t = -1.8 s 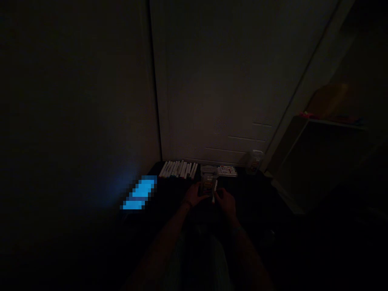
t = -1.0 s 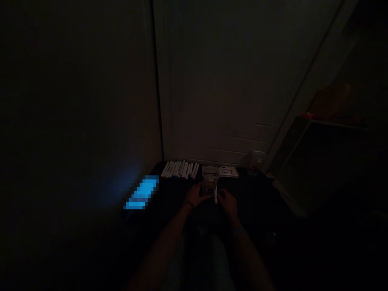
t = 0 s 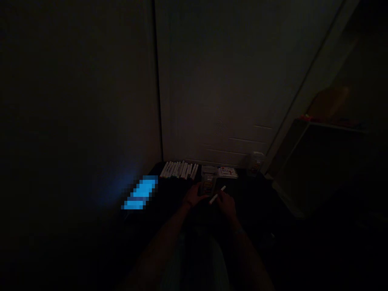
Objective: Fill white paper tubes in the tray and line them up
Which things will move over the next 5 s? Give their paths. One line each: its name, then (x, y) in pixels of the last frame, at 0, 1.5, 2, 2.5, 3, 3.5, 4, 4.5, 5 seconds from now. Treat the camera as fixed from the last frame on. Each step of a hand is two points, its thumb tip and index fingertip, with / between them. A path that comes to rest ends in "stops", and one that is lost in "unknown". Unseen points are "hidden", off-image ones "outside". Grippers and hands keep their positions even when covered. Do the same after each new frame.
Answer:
clear plastic container: (209, 184) (210, 165) stops
white tube: (218, 195) (216, 195) (206, 199) (205, 195) (205, 195) (203, 190) stops
left hand: (208, 197)/(204, 184) (209, 176)/(202, 167) (200, 203)/(202, 197) (195, 192)/(196, 192) (195, 191)/(196, 192) (191, 187)/(192, 189) stops
right hand: (218, 197)/(217, 193) (217, 198)/(216, 193) (211, 202)/(211, 197) (214, 197)/(215, 195) (218, 194)/(216, 194) (215, 191)/(214, 193) stops

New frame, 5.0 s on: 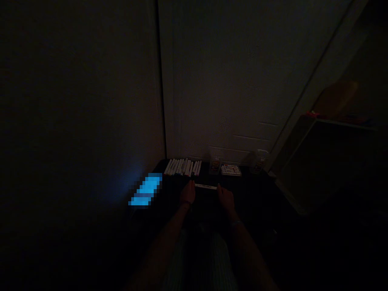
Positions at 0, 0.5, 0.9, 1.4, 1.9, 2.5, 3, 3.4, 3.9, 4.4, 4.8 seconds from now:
left hand: (195, 183)/(195, 186) (195, 183)/(196, 186) (195, 183)/(196, 185) (195, 183)/(196, 186) (195, 182)/(196, 184) (197, 182)/(196, 186) (196, 182)/(195, 183) (195, 182)/(192, 179) (198, 182)/(197, 183) stops
right hand: (219, 186)/(218, 193) (219, 186)/(218, 193) (219, 187)/(218, 193) (219, 186)/(218, 192) (217, 188)/(216, 190) (218, 187)/(216, 191) (215, 189)/(214, 190) (212, 191)/(213, 191) (214, 191)/(214, 188) stops

